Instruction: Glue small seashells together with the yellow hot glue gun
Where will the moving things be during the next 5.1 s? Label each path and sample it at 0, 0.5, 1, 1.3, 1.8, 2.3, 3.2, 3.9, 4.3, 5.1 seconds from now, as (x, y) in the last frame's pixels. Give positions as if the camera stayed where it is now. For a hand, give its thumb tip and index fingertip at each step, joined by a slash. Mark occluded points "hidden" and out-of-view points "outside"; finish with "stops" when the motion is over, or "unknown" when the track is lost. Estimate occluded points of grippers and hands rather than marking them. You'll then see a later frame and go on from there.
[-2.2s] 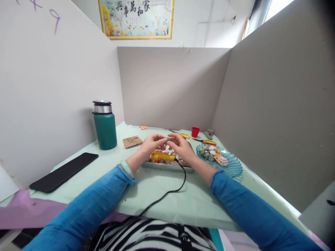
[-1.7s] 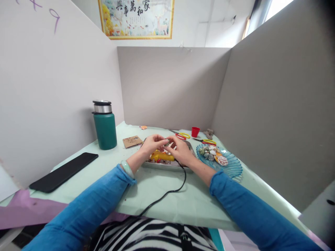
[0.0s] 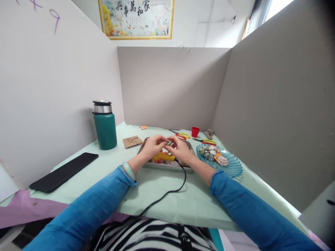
yellow hot glue gun: (163, 157) (163, 157) (163, 157) (163, 157) (163, 157) (163, 157) (163, 157) (162, 157) (165, 147) (174, 135)
small greenish seashell cluster: (170, 143) (170, 144) (170, 143) (169, 143) (168, 142) (168, 142) (168, 141) (162, 137) (153, 131) (158, 134)
left hand: (168, 143)/(168, 142) (167, 143)/(168, 143) (167, 143)/(167, 143) (167, 143)/(167, 143) (166, 142)/(165, 141) (167, 142)/(165, 141) (167, 142)/(165, 141) (161, 137)/(159, 136) (153, 131)/(151, 130) (157, 135)/(156, 134)
right hand: (166, 146)/(166, 140) (166, 146)/(165, 141) (166, 146)/(164, 141) (166, 147)/(164, 141) (168, 145)/(166, 139) (168, 145)/(165, 139) (169, 143)/(165, 139) (163, 154)/(166, 149) (166, 149)/(165, 149) (169, 142)/(172, 149)

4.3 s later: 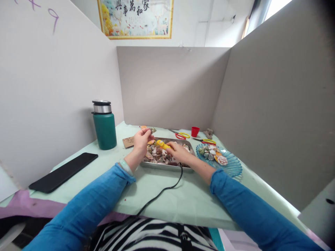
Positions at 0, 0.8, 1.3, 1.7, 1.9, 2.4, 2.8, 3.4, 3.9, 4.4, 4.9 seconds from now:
yellow hot glue gun: (165, 146) (173, 134) (172, 136) (171, 136) (172, 135) (173, 134) (172, 135) (171, 136) (171, 136) stops
right hand: (166, 149)/(165, 148) (168, 142)/(171, 148) (167, 143)/(170, 148) (166, 144)/(169, 147) (167, 143)/(171, 149) (168, 142)/(172, 149) (166, 143)/(170, 149) (166, 144)/(168, 147) stops

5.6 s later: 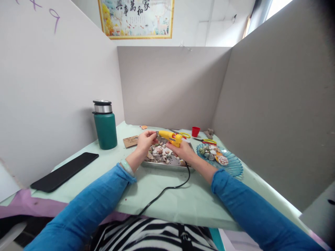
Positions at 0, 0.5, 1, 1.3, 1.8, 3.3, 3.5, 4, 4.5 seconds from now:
yellow hot glue gun: (171, 137) (170, 138) (171, 137) (171, 138) (170, 139) (164, 152) (163, 153) (165, 156) (165, 156)
small greenish seashell cluster: (158, 134) (156, 133) (157, 133) (156, 133) (156, 133) (163, 135) (163, 136) (166, 139) (168, 139)
left hand: (158, 134)/(156, 134) (156, 132)/(154, 132) (156, 133)/(155, 133) (156, 133)/(155, 132) (155, 132)/(154, 132) (161, 134)/(159, 134) (162, 134)/(160, 134) (166, 137)/(164, 138) (165, 138)/(164, 138)
right hand: (166, 144)/(169, 147) (165, 147)/(168, 148) (166, 144)/(169, 147) (165, 146)/(168, 147) (166, 146)/(168, 150) (163, 156)/(166, 155) (164, 154)/(166, 156) (168, 142)/(167, 138) (168, 143)/(168, 138)

